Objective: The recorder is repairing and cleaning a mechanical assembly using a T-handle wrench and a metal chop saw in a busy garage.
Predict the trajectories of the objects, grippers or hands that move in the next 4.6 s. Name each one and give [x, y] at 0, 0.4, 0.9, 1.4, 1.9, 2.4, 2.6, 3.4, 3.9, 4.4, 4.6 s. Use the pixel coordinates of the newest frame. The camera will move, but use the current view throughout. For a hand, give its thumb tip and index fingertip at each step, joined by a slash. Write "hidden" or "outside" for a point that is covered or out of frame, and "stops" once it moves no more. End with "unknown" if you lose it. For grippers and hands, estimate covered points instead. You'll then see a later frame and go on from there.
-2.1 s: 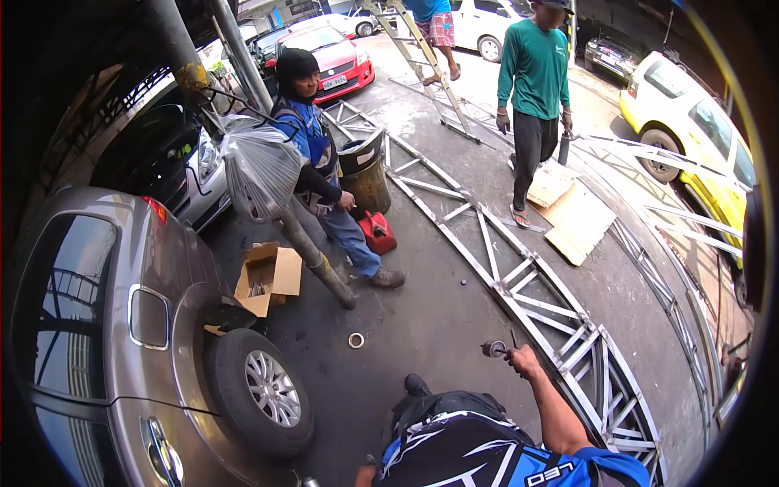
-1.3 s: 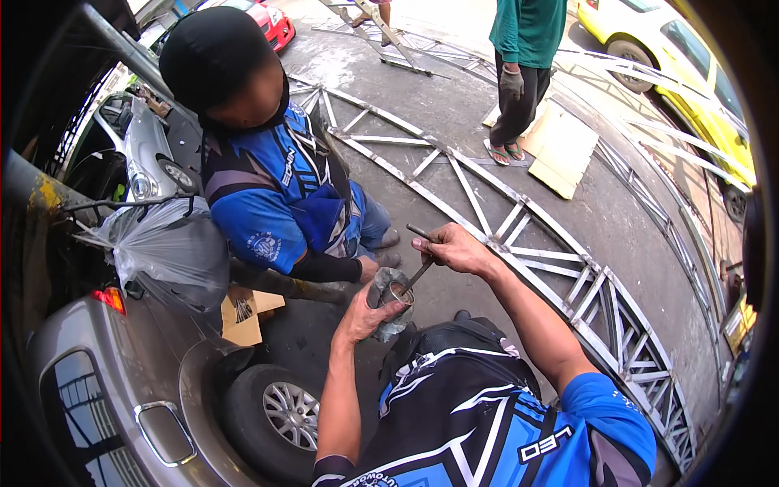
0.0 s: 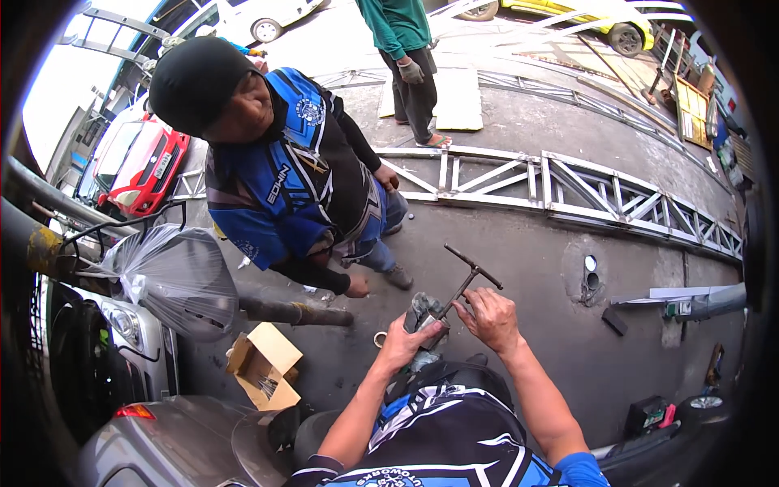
T-handle wrench with metal cylinder: [455, 297] [476, 314] [478, 346] [548, 338] [553, 350] [479, 316] [476, 316] [460, 384] [445, 400] [467, 396] [486, 400]
dirty grey-green rag: [424, 319] [439, 326] [447, 344] [507, 352] [475, 310] [486, 332] [478, 333] [431, 346] [431, 389] [448, 359] [426, 354]
left hand: [439, 322]/[433, 317] [453, 341]/[450, 328] [460, 363]/[459, 340] [499, 360]/[515, 330] [439, 283]/[480, 289] [492, 315]/[493, 312] [481, 313]/[484, 311] [447, 385]/[446, 375] [437, 403]/[426, 392] [451, 356]/[444, 351] [433, 356]/[438, 336]
right hand: [458, 303]/[468, 292] [477, 336]/[486, 326] [515, 333]/[496, 335] [552, 342]/[541, 330] [562, 339]/[548, 345] [499, 345]/[498, 338] [494, 346]/[497, 343] [459, 395]/[473, 386] [440, 418]/[464, 396] [466, 413]/[486, 403] [483, 414]/[492, 416]

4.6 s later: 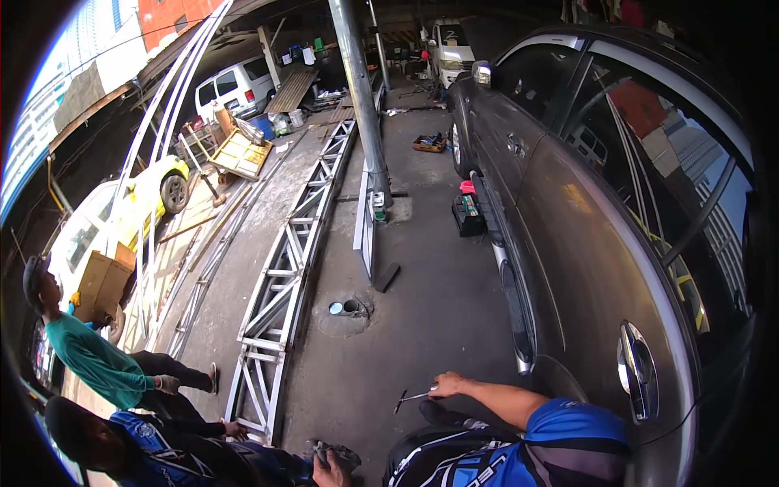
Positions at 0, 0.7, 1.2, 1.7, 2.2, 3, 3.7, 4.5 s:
T-handle wrench with metal cylinder: [417, 396] [486, 412] [496, 379] [489, 348] [486, 325] [476, 240] [466, 188] [452, 150]
dirty grey-green rag: [337, 457] [366, 443] [373, 433] hidden hidden [384, 267] hidden hidden
left hand: [334, 451]/[323, 447] [363, 437]/[353, 429] [385, 430]/[369, 422] [412, 424]/[401, 417] [401, 381]/[395, 382] [386, 255]/[381, 269] [393, 176]/[393, 181] [392, 132]/[394, 136]
right hand: [429, 395]/[437, 385] [485, 411]/[486, 417] [494, 376]/[494, 383] [489, 344]/[489, 352] [488, 322]/[487, 331] [491, 251]/[488, 259] [464, 184]/[461, 188] [452, 147]/[451, 152]

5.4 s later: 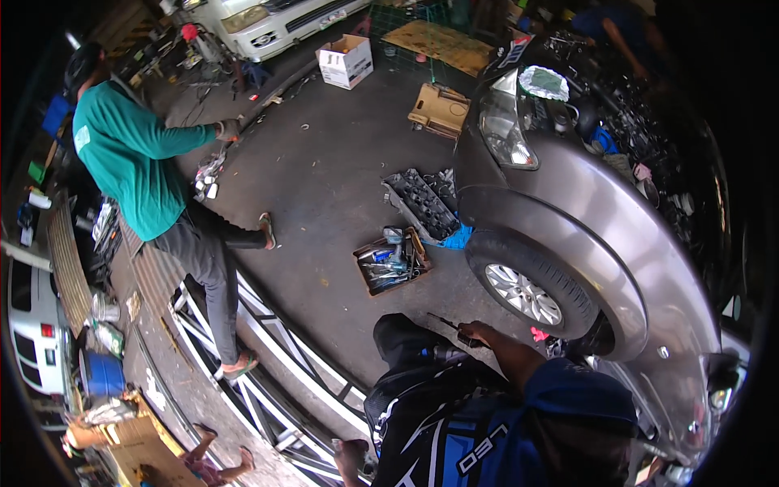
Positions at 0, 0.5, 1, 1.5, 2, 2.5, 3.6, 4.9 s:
T-handle wrench with metal cylinder: [458, 330] [388, 278] [354, 243] [293, 180] [272, 98] [235, 88] [193, 69] [167, 63]
dirty grey-green rag: [365, 461] [281, 374] [222, 282] [192, 215] [189, 153] [175, 139] hidden hidden
left hand: [349, 440]/[355, 441] [102, 163]/[105, 178] [204, 261]/[212, 271] [196, 199]/[199, 212] [191, 145]/[195, 155] [175, 136]/[177, 138] [156, 101]/[157, 104] [142, 92]/[143, 94]
right hand: [453, 327]/[459, 337] [375, 264]/[380, 281] [345, 235]/[348, 242] [293, 177]/[292, 182] [269, 98]/[274, 100] [235, 85]/[236, 88] [190, 70]/[192, 72] [166, 62]/[168, 63]

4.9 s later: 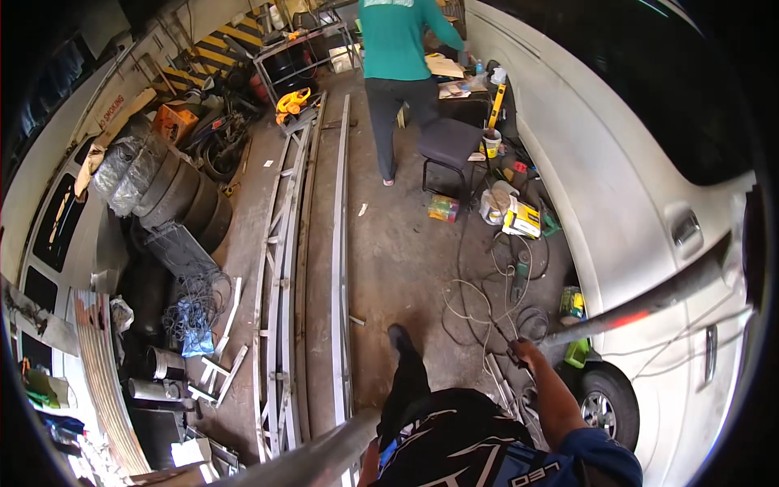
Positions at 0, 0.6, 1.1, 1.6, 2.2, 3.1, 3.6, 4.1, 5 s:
T-handle wrench with metal cylinder: [509, 346] hidden hidden hidden [428, 175] [392, 137] [383, 92] [375, 97] [384, 62]
dirty grey-green rag: hidden [319, 276] [471, 54] hidden hidden hidden hidden hidden hidden
left hand: [380, 439]/[379, 441] [319, 255]/[312, 267] [467, 63]/[466, 66] [407, 80]/[402, 87] [329, 193]/[325, 204] [310, 130]/[311, 135] [315, 100]/[316, 105] [324, 80]/[323, 82] [333, 84]/[330, 90]
right hand: [509, 345]/[510, 350] [462, 279]/[463, 284] [456, 230]/[454, 236] [472, 209]/[474, 215] [425, 173]/[431, 181] [391, 134]/[390, 141] [382, 90]/[383, 96] [375, 94]/[374, 100] [385, 61]/[385, 62]

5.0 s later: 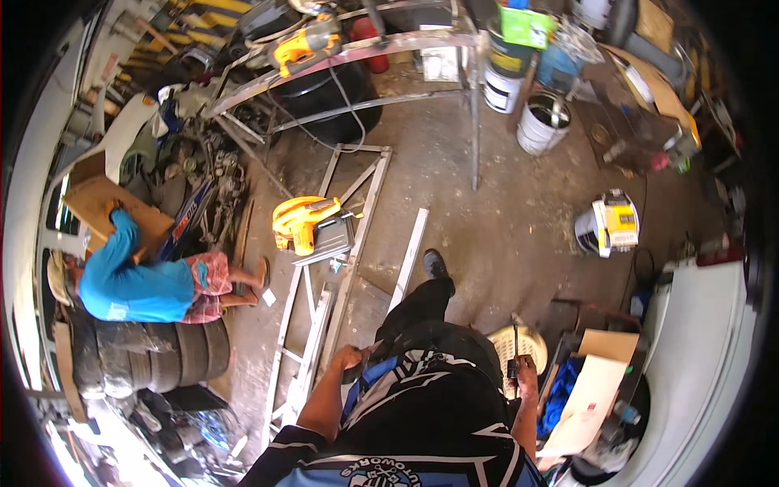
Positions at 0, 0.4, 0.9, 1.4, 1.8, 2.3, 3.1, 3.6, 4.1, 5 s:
T-handle wrench with metal cylinder: [515, 358] [499, 231] [377, 164] [357, 229] [379, 329] [454, 368] [464, 257] [472, 221] [478, 224] [474, 233]
left hand: [367, 352]/[359, 353] [365, 310]/[365, 314] [373, 164]/[373, 167] [347, 251]/[348, 241] [365, 326]/[362, 321] [446, 341]/[449, 345] [449, 231]/[460, 236] [452, 200]/[469, 203] [454, 212]/[465, 213] [454, 219]/[469, 219]
right hand: [519, 354]/[515, 359] [503, 224]/[502, 229] [375, 167]/[365, 161] [365, 189]/[337, 187] [381, 171]/[374, 173] [339, 192]/[337, 192] [308, 197]/[315, 200] [310, 215]/[315, 216] [314, 239]/[322, 231] [314, 234]/[320, 231]

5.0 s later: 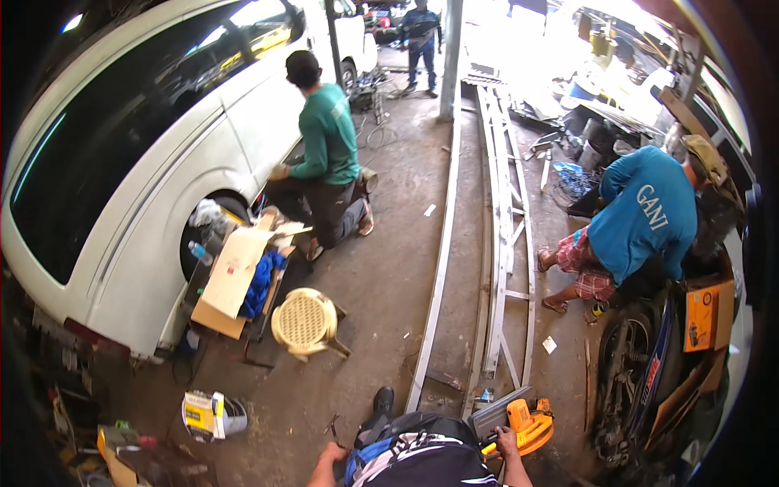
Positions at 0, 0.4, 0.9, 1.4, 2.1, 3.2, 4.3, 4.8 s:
T-handle wrench with metal cylinder: [336, 436] [332, 428] [334, 429] [334, 433] [327, 430] [342, 383] [326, 395] [322, 416]
dirty grey-green rag: hidden hidden hidden hidden hidden [323, 412] [316, 422] [316, 444]
left hand: [355, 449]/[342, 448] [353, 443]/[337, 442] [354, 445]/[341, 442] [353, 447]/[338, 446] [348, 471]/[335, 464] [348, 405]/[341, 398] [336, 412]/[329, 408] [332, 434]/[319, 429]
right hand: [495, 426]/[490, 430] [496, 423]/[489, 430] [489, 436]/[483, 432] [495, 423]/[489, 432] [488, 422]/[482, 429] [469, 472]/[460, 471] [467, 456]/[460, 458] [478, 444]/[471, 446]

